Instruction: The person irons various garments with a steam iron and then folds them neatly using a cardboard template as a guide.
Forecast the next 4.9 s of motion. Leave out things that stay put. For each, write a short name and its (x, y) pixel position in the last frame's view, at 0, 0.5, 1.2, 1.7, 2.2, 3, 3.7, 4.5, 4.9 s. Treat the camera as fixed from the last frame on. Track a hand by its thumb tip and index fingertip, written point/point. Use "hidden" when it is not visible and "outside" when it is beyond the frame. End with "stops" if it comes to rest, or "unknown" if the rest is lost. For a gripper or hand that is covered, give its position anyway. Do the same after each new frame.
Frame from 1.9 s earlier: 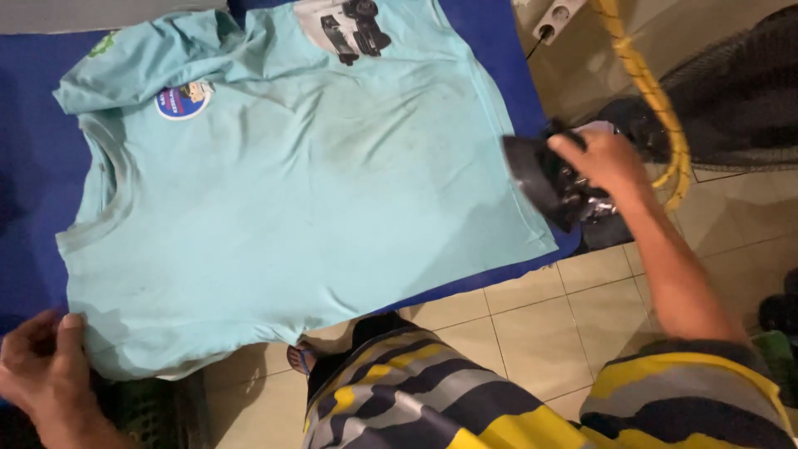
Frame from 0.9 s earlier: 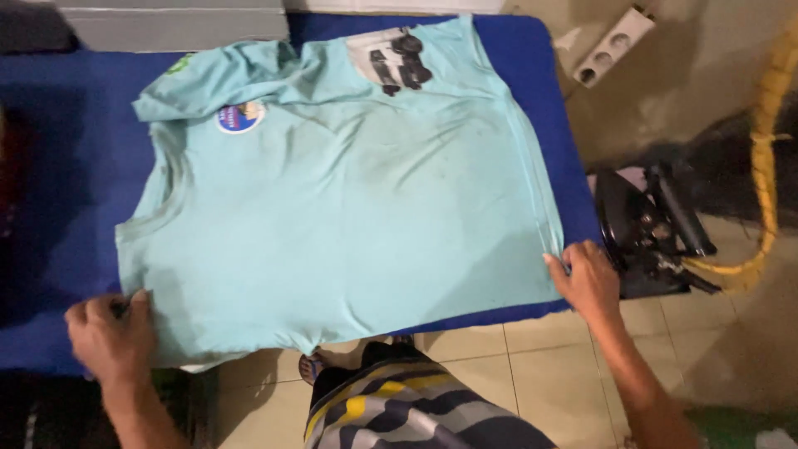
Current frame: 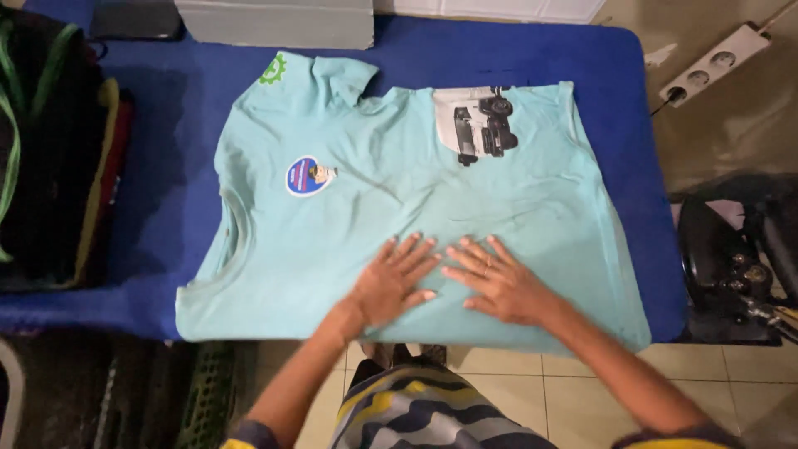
light turquoise printed T-shirt: (405, 237) (402, 236) (418, 232) (417, 217) (414, 214) (402, 231) stops
black steam iron with yellow hose: (736, 262) (736, 262) (736, 262) (736, 262) (736, 262) (736, 262) (736, 262) (717, 269) (567, 191)
left hand: (425, 288)/(428, 249) (365, 205)/(373, 178) (368, 105)/(372, 93) (341, 88)/(324, 85) (391, 116)/(397, 97) (394, 124)/(397, 100) (515, 253)/(517, 220) (448, 278)/(455, 267) (300, 219)/(282, 193)
right hand: (472, 295)/(457, 262) (451, 223)/(440, 194) (590, 84)/(595, 89) (598, 66)/(605, 71) (486, 118)/(497, 95) (575, 182)/(593, 152) (736, 240)/(772, 219) (743, 230)/(746, 249) (567, 148)/(593, 158)

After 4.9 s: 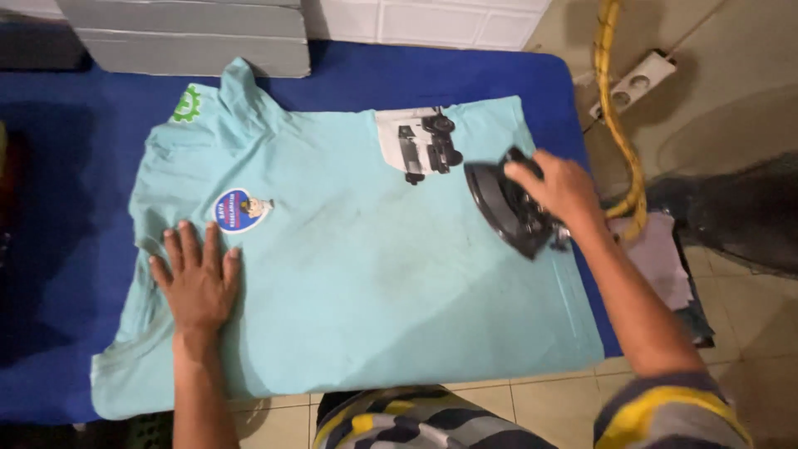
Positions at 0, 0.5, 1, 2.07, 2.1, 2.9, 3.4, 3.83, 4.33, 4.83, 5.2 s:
light turquoise printed T-shirt: (355, 262) (355, 262) (355, 262) (351, 263) (351, 264) (334, 256) (334, 256) (334, 256) (334, 256) (334, 256) (347, 256)
black steam iron with yellow hose: (514, 206) (502, 125) (520, 243) (306, 183) (300, 180) (179, 236) (295, 318) (467, 237) (627, 265) (660, 266) (649, 255)
left hand: (235, 255)/(214, 227) (233, 256)/(209, 229) (194, 227)/(172, 206) (135, 177)/(131, 158) (133, 177)/(132, 161) (64, 333)/(63, 309) (64, 374)/(64, 384) (76, 374)/(79, 367) (77, 369)/(73, 346) (68, 355)/(66, 342) (150, 301)/(132, 300)
right hand: (509, 167)/(535, 175) (500, 65)/(518, 88) (511, 205)/(531, 219) (252, 155)/(295, 159) (244, 154)/(286, 155) (65, 226)/(139, 210) (244, 331)/(276, 302) (446, 192)/(478, 212) (646, 213)/(653, 250) (684, 222)/(706, 230) (528, 231)/(533, 203)

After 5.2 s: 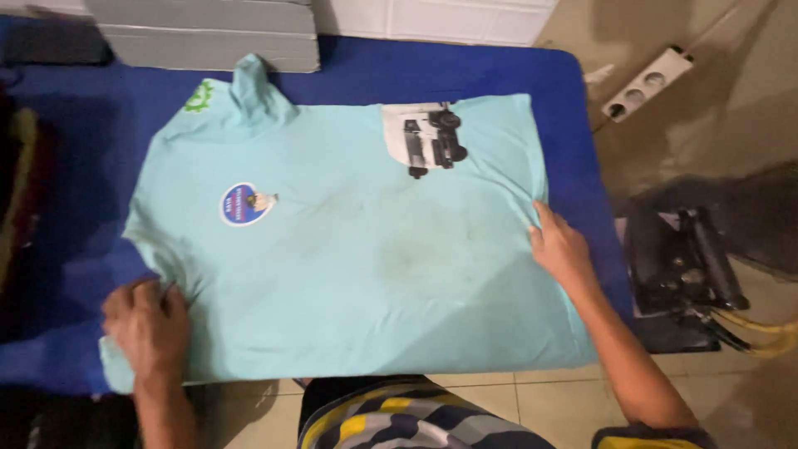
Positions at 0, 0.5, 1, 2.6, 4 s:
light turquoise printed T-shirt: (355, 249) (368, 334) (362, 307) (355, 297) (383, 291)
black steam iron with yellow hose: (673, 262) (673, 262) (673, 262) (674, 217) (334, 147)
left hand: (169, 288)/(153, 286) (152, 312)/(130, 285) (268, 202)/(268, 178) (163, 287)/(146, 267) (225, 378)/(215, 357)
right hand: (536, 229)/(542, 201) (595, 321)/(589, 320) (320, 153)/(330, 136) (673, 169)/(678, 193) (319, 110)/(359, 114)

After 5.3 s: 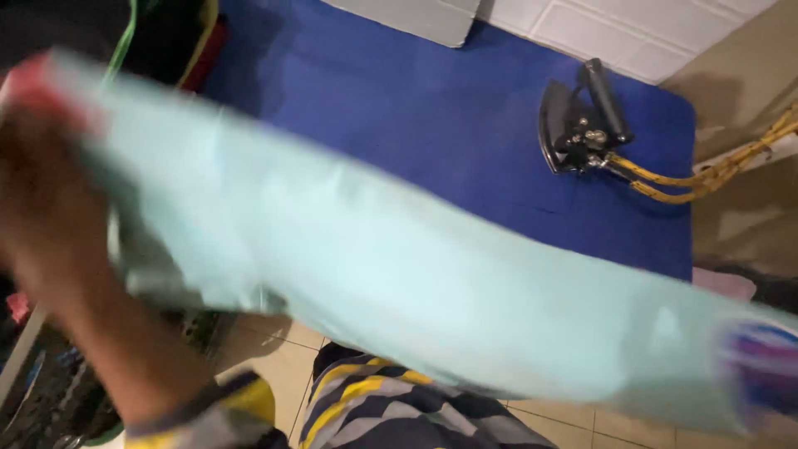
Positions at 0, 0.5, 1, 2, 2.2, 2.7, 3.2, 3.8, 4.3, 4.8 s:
light turquoise printed T-shirt: (399, 268) (504, 294) (494, 273) (493, 281) (493, 281) (493, 281) (493, 281) (493, 281) (468, 265) (457, 261)
black steam iron with yellow hose: (580, 122) (580, 122) (576, 124) (389, 134) (384, 156) (453, 196) (496, 218) (649, 291) (765, 323) (744, 331)
left hand: (26, 122)/(61, 129) (416, 143)/(411, 114) (375, 142)/(379, 128) (337, 149)/(342, 129) (295, 151)/(295, 131) (283, 172)/(285, 156) (282, 177)/(287, 163) (400, 183)/(407, 166) (637, 350)/(663, 331) (662, 379)/(667, 367)

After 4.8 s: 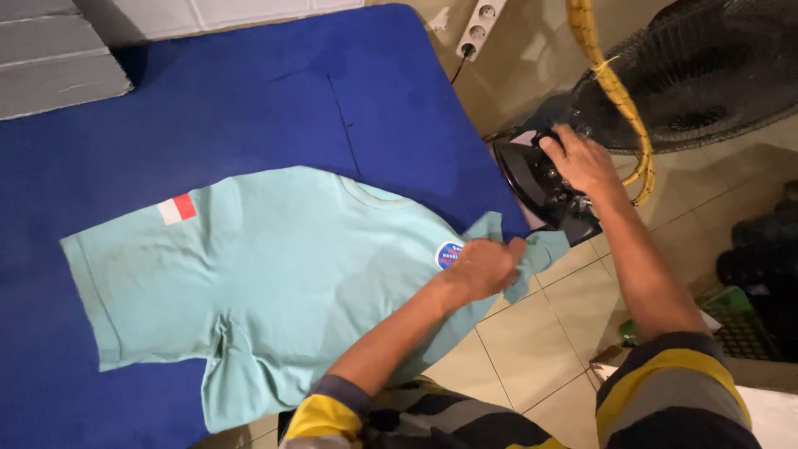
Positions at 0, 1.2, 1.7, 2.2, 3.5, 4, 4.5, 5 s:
light turquoise printed T-shirt: (305, 287) (212, 370) (179, 225) (144, 72) (250, 249) (248, 254) (243, 267) (274, 242)
left hand: (512, 270)/(510, 256) outside unknown
right hand: (547, 136)/(554, 132) (521, 218)/(516, 203) unknown

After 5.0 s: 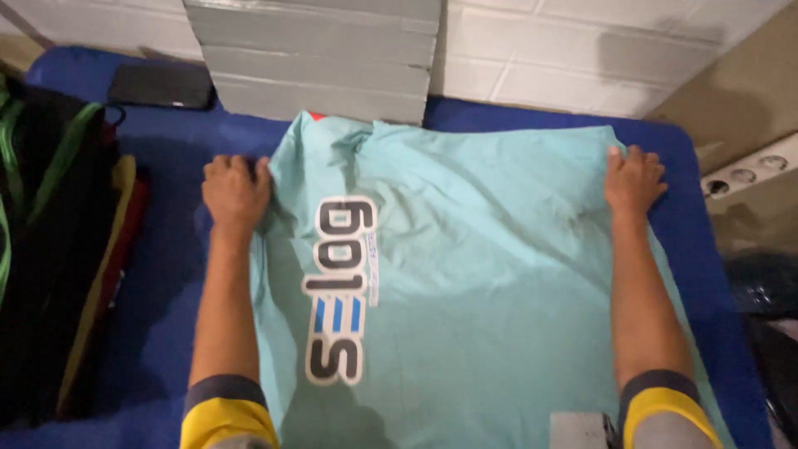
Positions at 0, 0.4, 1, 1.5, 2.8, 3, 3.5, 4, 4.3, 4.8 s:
light turquoise printed T-shirt: (461, 299) (454, 287) (462, 291) (463, 312) (467, 317) (477, 313) stops
black steam iron with yellow hose: (779, 380) (779, 380) (779, 380) (779, 380) (779, 380) outside (762, 382) (721, 386) (458, 401) (260, 400)
left hand: (266, 165)/(245, 166) (269, 147)/(258, 148) (314, 172)/(303, 140) (251, 376)/(222, 336) (215, 437)/(205, 409) (225, 435)/(194, 410) (225, 416)/(195, 397) (225, 419)/(221, 391) outside/(199, 416) outside
right hand: (613, 153)/(629, 156) (635, 151)/(655, 148) (655, 226)/(672, 207) (696, 379)/(715, 358) (738, 443)/(749, 427) outside unknown

